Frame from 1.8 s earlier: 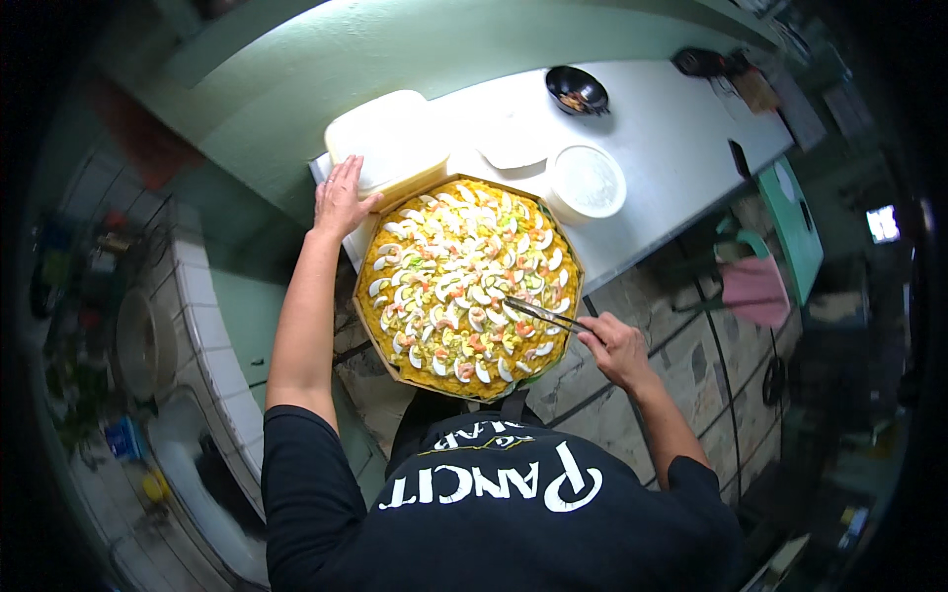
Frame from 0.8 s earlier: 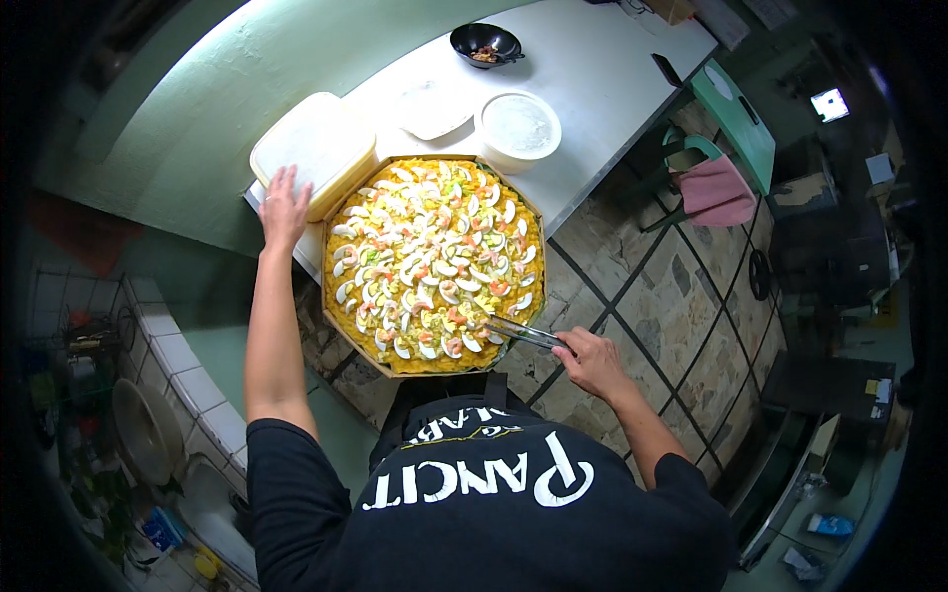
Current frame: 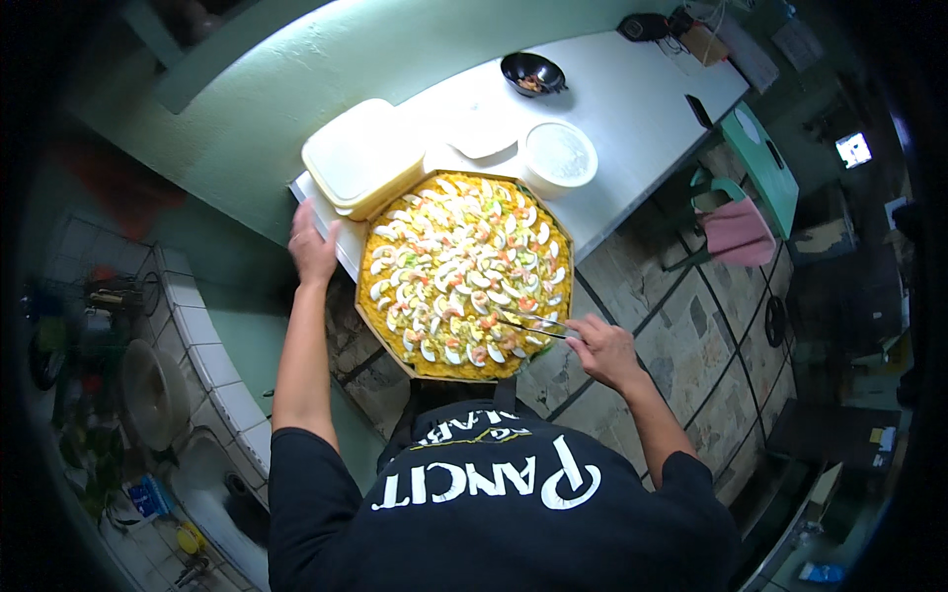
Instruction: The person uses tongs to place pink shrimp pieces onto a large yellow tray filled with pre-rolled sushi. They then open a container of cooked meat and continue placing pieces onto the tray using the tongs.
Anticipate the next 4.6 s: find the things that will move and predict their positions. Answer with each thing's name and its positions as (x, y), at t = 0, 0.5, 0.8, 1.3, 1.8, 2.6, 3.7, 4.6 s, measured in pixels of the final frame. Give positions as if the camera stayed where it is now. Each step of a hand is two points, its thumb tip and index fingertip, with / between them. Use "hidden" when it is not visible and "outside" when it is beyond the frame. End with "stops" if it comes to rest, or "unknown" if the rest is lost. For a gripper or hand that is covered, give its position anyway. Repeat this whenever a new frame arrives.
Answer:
metal tongs: (535, 326) (461, 176) (414, 153) (387, 130) (386, 137) (407, 140) (367, 172) (463, 204)
translucent container lid with yellow rim: (363, 151) (337, 115) (236, 209) (324, 395) (332, 408) (365, 440) (346, 431) (374, 430)
left hand: (336, 225)/(312, 201) (299, 159)/(300, 142) (226, 261)/(225, 257) (312, 411)/(308, 411) (317, 422)/(311, 424) (354, 458)/(349, 456) (333, 445)/(331, 443) (360, 448)/(354, 447)
right hand: (571, 340)/(570, 325) (503, 195)/(504, 187) (423, 140)/(426, 133) (404, 127)/(415, 125) (406, 134)/(414, 136) (429, 140)/(434, 141) (388, 167)/(394, 161) (497, 209)/(496, 204)

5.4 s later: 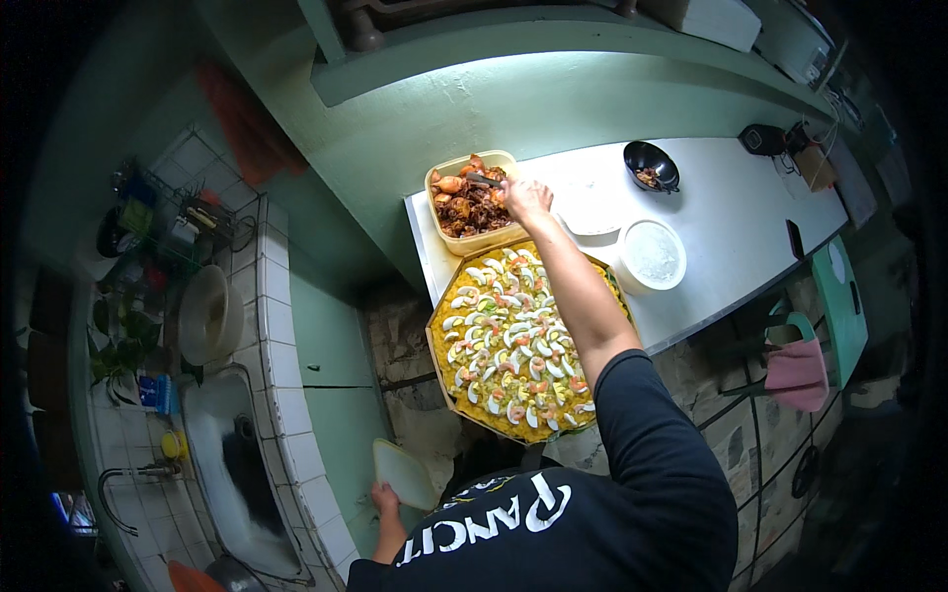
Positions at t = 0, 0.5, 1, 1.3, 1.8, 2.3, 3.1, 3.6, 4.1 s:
metal tongs: (487, 182) (474, 203) (487, 189) (484, 208) (512, 227) (508, 288) (470, 204) (482, 220) (479, 216)
translucent container lid with yellow rim: (404, 474) (396, 468) (400, 465) (400, 472) (395, 469) (387, 449) (386, 467) stops
left hand: (383, 480)/(380, 479) (377, 476)/(374, 475) (380, 470)/(377, 467) (380, 479)/(376, 478) (374, 475)/(371, 473) (367, 456)/(363, 454) (369, 474)/(365, 472) stops
right hand: (503, 186)/(508, 187) (498, 207)/(497, 207) (511, 199)/(511, 198) (500, 203)/(502, 205) (547, 233)/(552, 239) (538, 285)/(546, 290) (492, 192)/(493, 191) (502, 200)/(502, 201) (493, 209)/(503, 210)

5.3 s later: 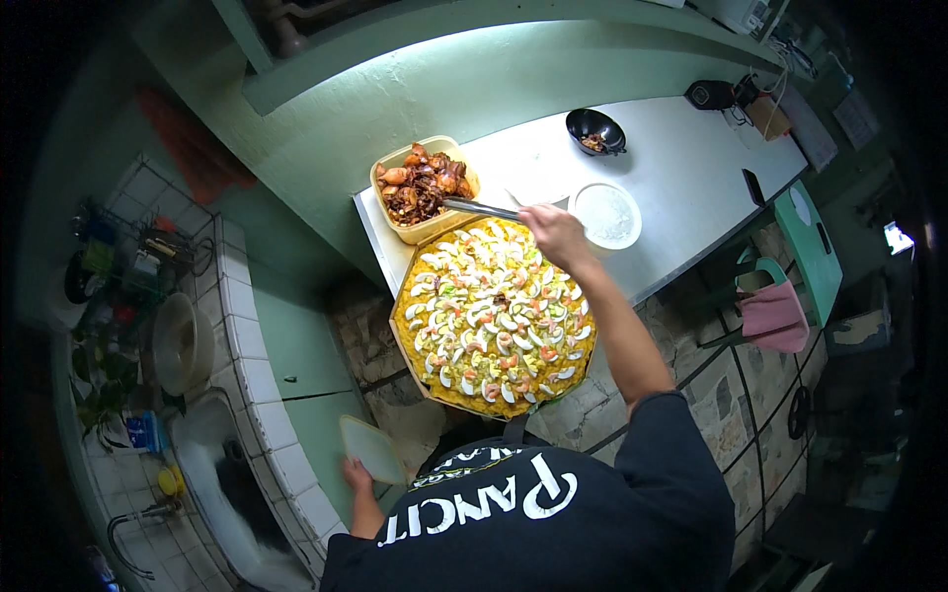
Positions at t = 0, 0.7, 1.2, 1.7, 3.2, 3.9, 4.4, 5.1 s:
metal tongs: (484, 209) (415, 192) (517, 221) (525, 227) (443, 211) (450, 203) (439, 191) (471, 332)
translucent container lid with yellow rim: (372, 448) (381, 460) (377, 458) (369, 442) (377, 471) (376, 462) (377, 468) (380, 456)
left hand: (355, 455)/(348, 454) (363, 469)/(360, 469) (358, 466)/(353, 464) (351, 454)/(346, 453) (359, 483)/(355, 483) (356, 474)/(350, 473) (359, 480)/(353, 480) (362, 466)/(359, 464)
right hand: (523, 214)/(525, 215) (434, 191)/(442, 191) (543, 219)/(548, 223) (549, 220)/(557, 227) (452, 198)/(457, 195) (453, 197)/(462, 197) (462, 189)/(470, 191) (504, 333)/(507, 332)

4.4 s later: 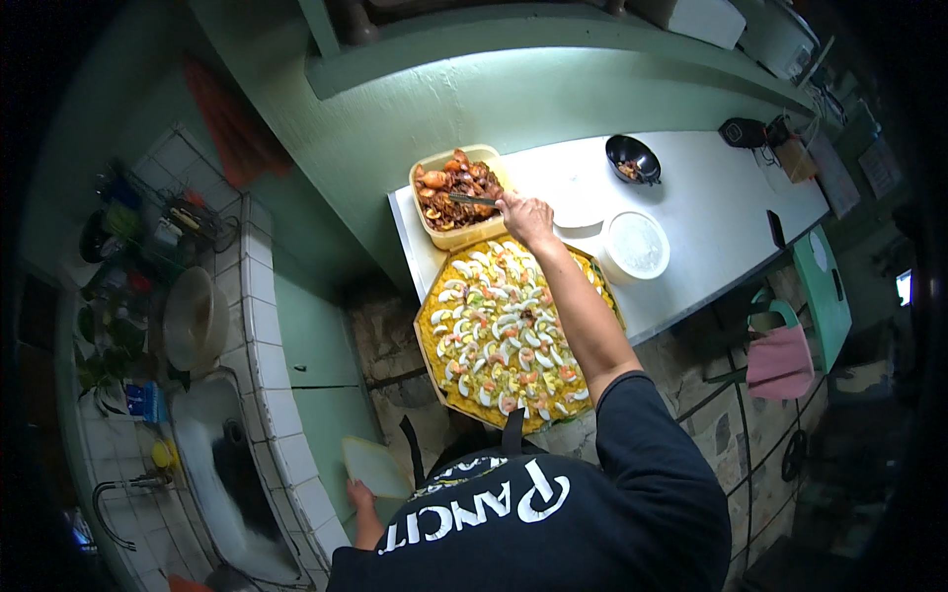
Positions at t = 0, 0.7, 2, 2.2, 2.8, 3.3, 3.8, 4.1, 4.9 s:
metal tongs: (476, 200) (494, 344) (456, 209) (476, 214) (617, 310) (498, 191) (500, 170) (489, 249) (529, 252)
translucent container lid with yellow rim: (376, 468) (381, 456) (372, 446) (371, 446) (373, 432) (371, 427) (369, 437) (367, 425) (378, 444)
left hand: (356, 477)/(351, 476) (361, 464)/(358, 461) (352, 458)/(351, 457) (351, 459)/(348, 456) (353, 442)/(349, 439) (350, 437)/(347, 436) (349, 443)/(348, 441) (347, 436)/(345, 434) (358, 452)/(355, 447)
right hand: (499, 201)/(506, 204) (526, 348)/(529, 348) (475, 213)/(472, 211) (510, 224)/(508, 214) (634, 326)/(638, 315) (520, 202)/(525, 203) (524, 177)/(529, 180) (525, 258)/(529, 258) (567, 271)/(565, 271)

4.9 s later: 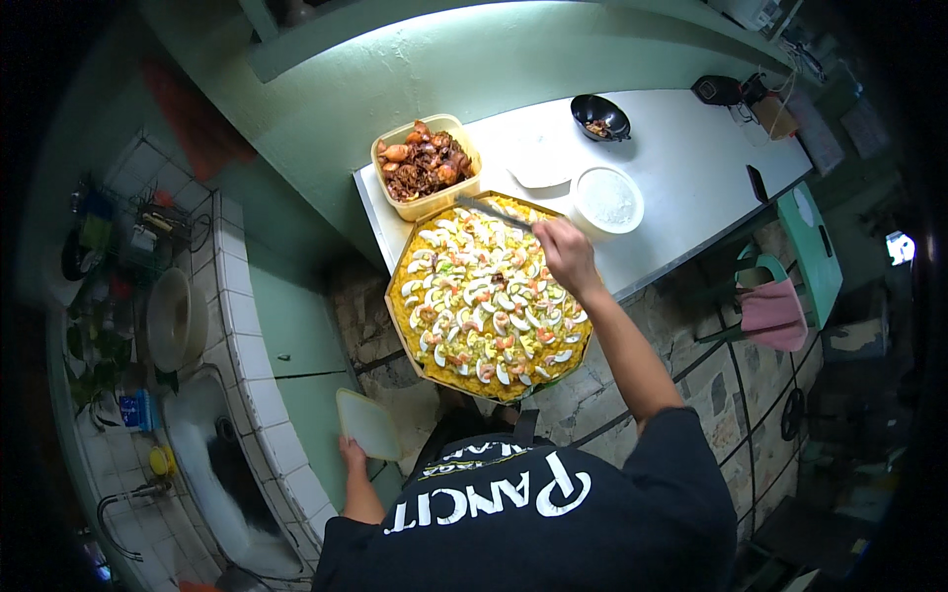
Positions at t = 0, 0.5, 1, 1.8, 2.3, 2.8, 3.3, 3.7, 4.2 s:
metal tongs: (498, 213) (461, 158) (470, 153) (523, 351) (478, 360) (485, 353) (626, 126) (624, 122) (464, 151)
translucent container lid with yellow rim: (369, 425) (366, 431) (365, 424) (376, 422) (379, 431) (375, 431) (369, 438) (362, 452) (368, 441)
left hand: (350, 434)/(346, 430) (347, 443)/(346, 443) (346, 434)/(345, 432) (357, 435)/(355, 432) (361, 445)/(358, 444) (355, 444)/(354, 442) (348, 448)/(345, 443) (342, 462)/(339, 457) (349, 455)/(350, 452)
right hand: (538, 229)/(537, 231) (476, 159)/(482, 159) (505, 159)/(508, 163) (564, 358)/(565, 350) (516, 364)/(510, 353) (520, 348)/(528, 348) (648, 145)/(648, 147) (640, 136)/(640, 142) (484, 154)/(493, 157)

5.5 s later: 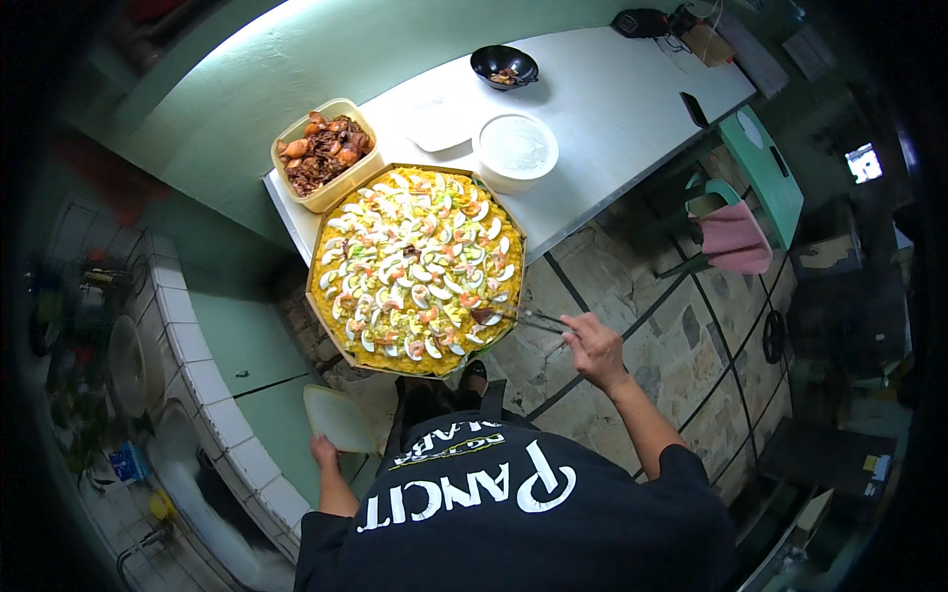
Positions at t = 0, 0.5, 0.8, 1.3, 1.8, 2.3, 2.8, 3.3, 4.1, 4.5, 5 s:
metal tongs: (530, 318) (376, 132) (359, 145) (354, 130) (325, 152) (340, 135) (331, 138) (365, 130) (522, 234) (377, 129) (348, 135)
translucent container lid with yellow rim: (341, 419) (342, 434) (350, 455) (337, 441) (341, 453) (336, 452) (340, 450) (341, 455) (334, 429) (338, 435) (343, 462)
left hand: (321, 433)/(321, 431) (324, 446)/(322, 445) (334, 469)/(334, 469) (319, 455)/(320, 454) (324, 466)/(323, 465) (320, 467)/(319, 467) (324, 465)/(323, 465) (324, 468)/(324, 470) (314, 441)/(312, 438) (320, 449)/(318, 446) (327, 475)/(326, 475)
right hand: (567, 335)/(566, 318) (397, 135)/(403, 136) (370, 136)/(381, 137) (380, 135)/(383, 134) (343, 153)/(347, 149) (357, 135)/(362, 133) (352, 139)/(357, 137) (395, 131)/(401, 131) (562, 245)/(561, 243) (396, 135)/(402, 136) (355, 138)/(362, 138)

